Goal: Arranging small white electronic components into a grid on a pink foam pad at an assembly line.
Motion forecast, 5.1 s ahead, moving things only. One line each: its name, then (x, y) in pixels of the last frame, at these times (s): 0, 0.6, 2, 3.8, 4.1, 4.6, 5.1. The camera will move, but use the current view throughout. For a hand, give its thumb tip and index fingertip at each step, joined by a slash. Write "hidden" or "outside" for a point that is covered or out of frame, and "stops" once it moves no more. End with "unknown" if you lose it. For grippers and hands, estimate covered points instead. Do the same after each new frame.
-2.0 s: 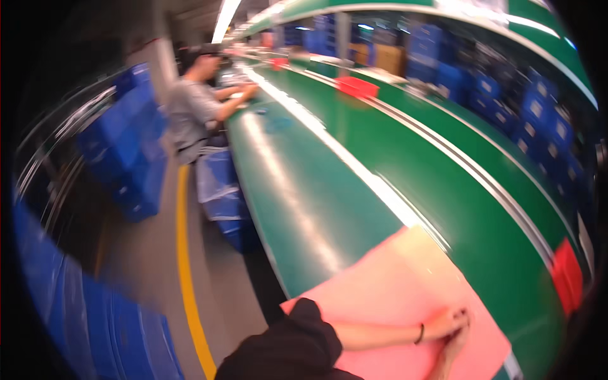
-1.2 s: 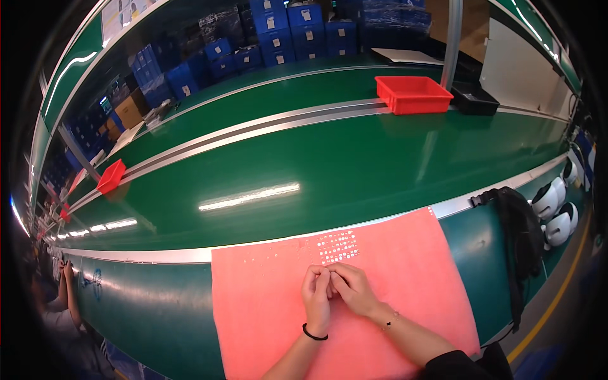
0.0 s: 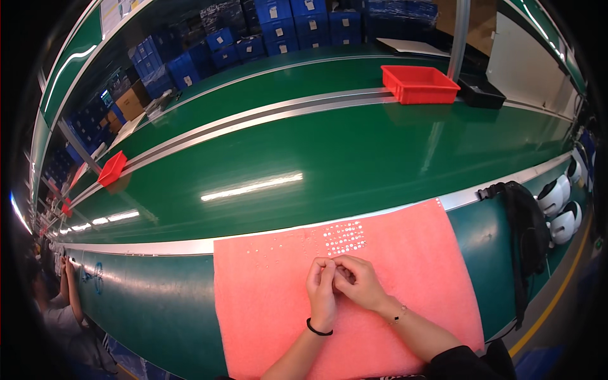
left hand: (327, 261)/(334, 267) (326, 261)/(331, 267) (342, 267)/(346, 271) (384, 299)/(385, 291) stops
right hand: (331, 277)/(330, 266) (330, 277)/(330, 266) (357, 252)/(350, 243) (367, 252)/(355, 243) (367, 251)/(360, 246) stops

